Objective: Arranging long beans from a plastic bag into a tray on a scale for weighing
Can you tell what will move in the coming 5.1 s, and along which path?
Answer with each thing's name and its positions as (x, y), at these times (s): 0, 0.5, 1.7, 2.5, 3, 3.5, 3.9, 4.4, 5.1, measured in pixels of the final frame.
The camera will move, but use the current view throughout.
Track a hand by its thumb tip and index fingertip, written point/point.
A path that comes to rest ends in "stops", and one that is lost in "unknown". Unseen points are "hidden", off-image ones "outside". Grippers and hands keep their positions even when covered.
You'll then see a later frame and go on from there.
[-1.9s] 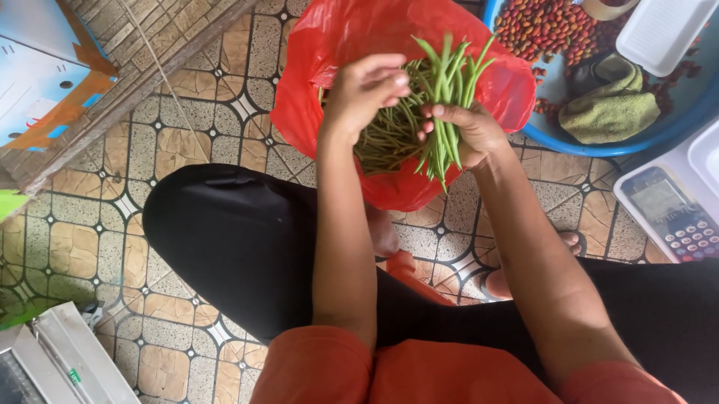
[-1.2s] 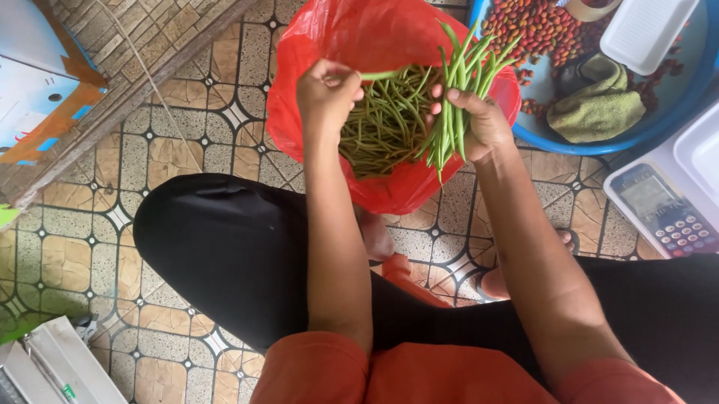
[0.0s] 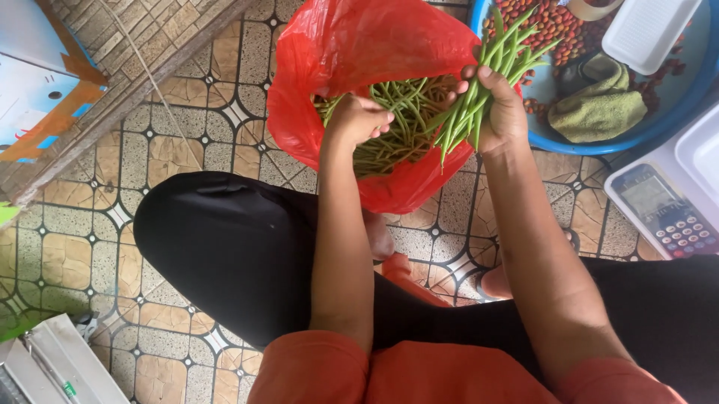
bunch of long green beans: (486, 84) (454, 99) (476, 90) (470, 93) (470, 93) (461, 102) (482, 94) (569, 82) outside
left hand: (389, 117)/(389, 124) (428, 99)/(436, 88) (389, 121)/(390, 105) (387, 136)/(372, 145) (375, 108)/(379, 114) (432, 85)/(445, 84) (454, 70)/(473, 58) (435, 94)/(488, 85) (576, 121)/(608, 132)
right hand: (478, 67)/(478, 66) (452, 81)/(433, 83) (469, 78)/(458, 71) (461, 88)/(449, 85) (478, 74)/(456, 65) (471, 79)/(438, 80) (478, 88)/(460, 74) (570, 72)/(552, 52) (713, 137)/(704, 128)

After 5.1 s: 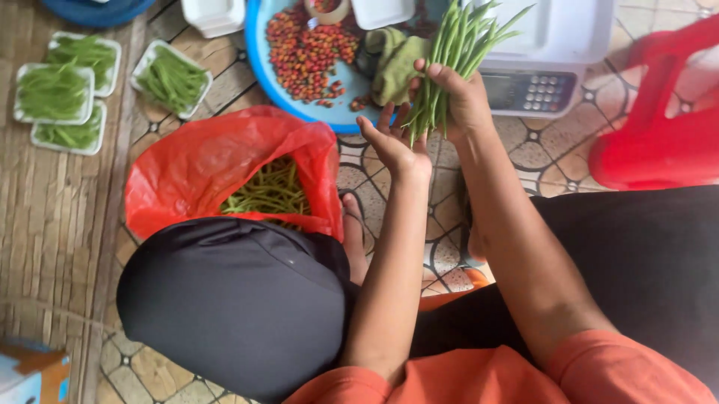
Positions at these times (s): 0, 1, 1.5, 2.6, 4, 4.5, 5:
bunch of long green beans: (447, 67) (560, 29) (585, 28) (522, 93) (500, 102) (507, 93) (531, 75)
white digital kitchen scale: (545, 54) (512, 63) (505, 65) (504, 120) stops
white foam tray: (526, 25) (507, 35) (511, 37) (500, 103) stops
left hand: (357, 118)/(391, 100) (468, 75)/(448, 89) (464, 91)/(463, 95) (428, 180)/(413, 176) (491, 99)/(476, 88) (501, 100)/(486, 92) (520, 94)/(517, 66)
right hand: (426, 68)/(421, 62) (545, 18)/(550, 19) (584, 8)/(585, 11) (498, 93)/(504, 89) (519, 107)/(528, 96) (504, 99)/(515, 103) (516, 76)/(523, 70)

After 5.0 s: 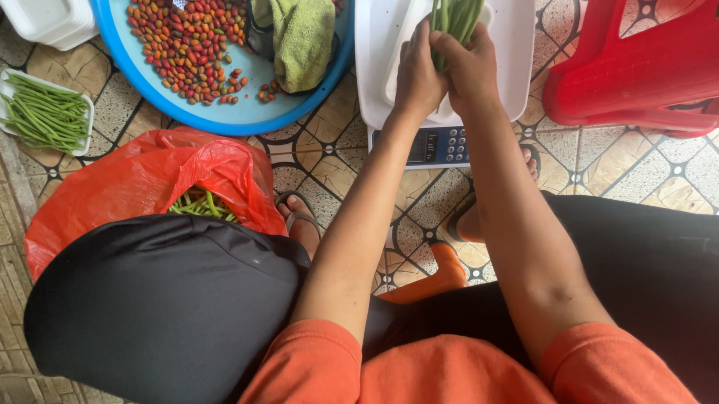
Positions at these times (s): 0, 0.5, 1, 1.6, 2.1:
bunch of long green beans: (454, 28) (458, 27) (445, 50) (437, 54) (428, 51)
left hand: (448, 52)/(438, 14) (435, 53)/(445, 17) (440, 66)/(438, 53) (413, 55)/(409, 47) (389, 52)/(392, 53)
right hand: (434, 36)/(443, 23) (430, 53)/(449, 22) (429, 52)/(437, 51) (452, 61)/(457, 53) (480, 51)/(476, 40)

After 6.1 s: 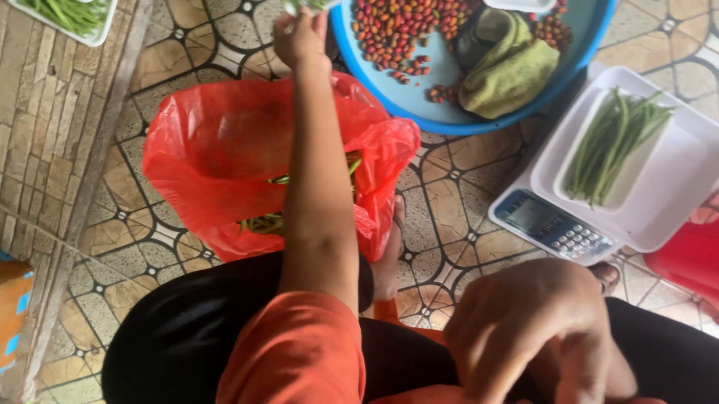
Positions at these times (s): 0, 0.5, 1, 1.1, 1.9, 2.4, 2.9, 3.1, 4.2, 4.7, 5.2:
foam tray filled with green beans: (308, 4) (437, 35) (434, 58) (436, 59) (443, 55) stops
handful of shorter green beans: hidden hidden hidden hidden hidden (420, 44) (400, 48) (412, 54) (628, 141) (620, 145) (551, 162)
left hand: (301, 5)/(298, 10) (404, 68)/(397, 70) (401, 96)/(386, 95) (395, 70)/(390, 67) (443, 59)/(389, 37) (426, 53)/(407, 41) (414, 30)/(390, 10) (430, 30)/(426, 28) (480, 122)/(527, 123) (529, 98)/(578, 112) (630, 53)/(594, 68)

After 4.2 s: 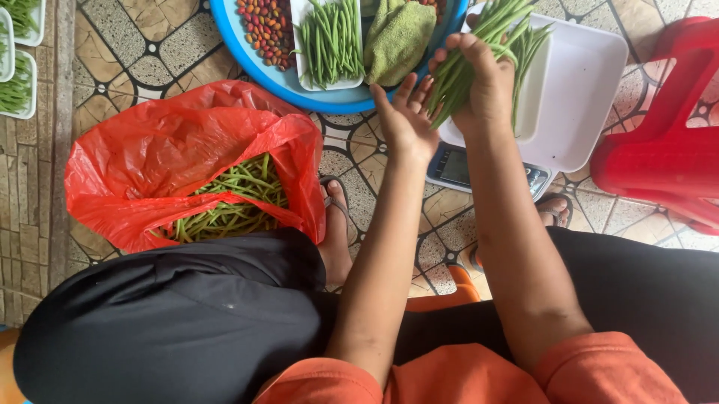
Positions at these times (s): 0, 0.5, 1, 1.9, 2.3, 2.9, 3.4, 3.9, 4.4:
handful of shorter green beans: (470, 62) (455, 66) (418, 101) (463, 79) (486, 75) (644, 99) (579, 110) (549, 108) (545, 88)
left hand: (370, 88)/(413, 77) (386, 52)/(436, 51) outside/(418, 7) (422, 93)/(417, 102) (459, 133)/(447, 109) (468, 71)/(472, 80) (541, 112)/(545, 123) (485, 77)/(482, 81) (479, 83)/(471, 83)
right hand: (460, 39)/(452, 44) (431, 62)/(429, 69) (399, 117)/(392, 101) (478, 51)/(457, 24) (503, 55)/(482, 16) (652, 65)/(661, 78) (550, 102)/(559, 102) (527, 119)/(534, 123) (526, 105)/(537, 104)

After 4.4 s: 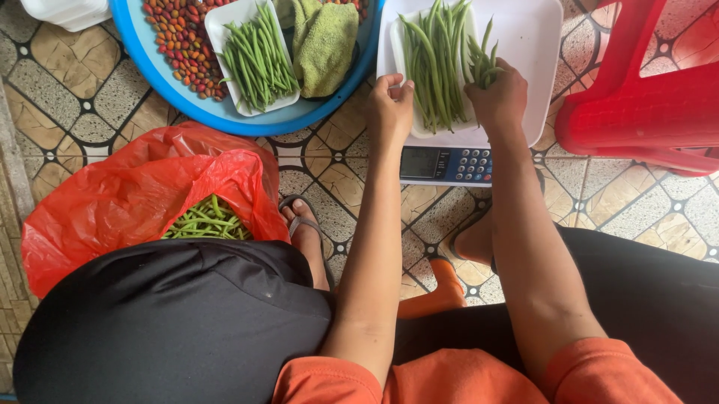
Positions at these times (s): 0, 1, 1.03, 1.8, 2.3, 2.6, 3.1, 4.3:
handful of shorter green beans: (484, 67) (443, 66) (442, 66) (458, 67) (445, 69) (446, 70) (453, 74) (457, 70)
left hand: (409, 81)/(404, 80) (418, 69)/(423, 60) (417, 71)/(422, 61) (380, 79)/(420, 66) (393, 59)/(401, 55) (431, 70)/(426, 71) (437, 96)/(438, 68) (441, 68)/(443, 62)
right hand: (469, 88)/(479, 86) (420, 80)/(426, 61) (420, 80)/(426, 61) (460, 35)/(459, 12) (418, 71)/(422, 73) (426, 88)/(427, 69) (436, 84)/(438, 69) (447, 72)/(445, 69)

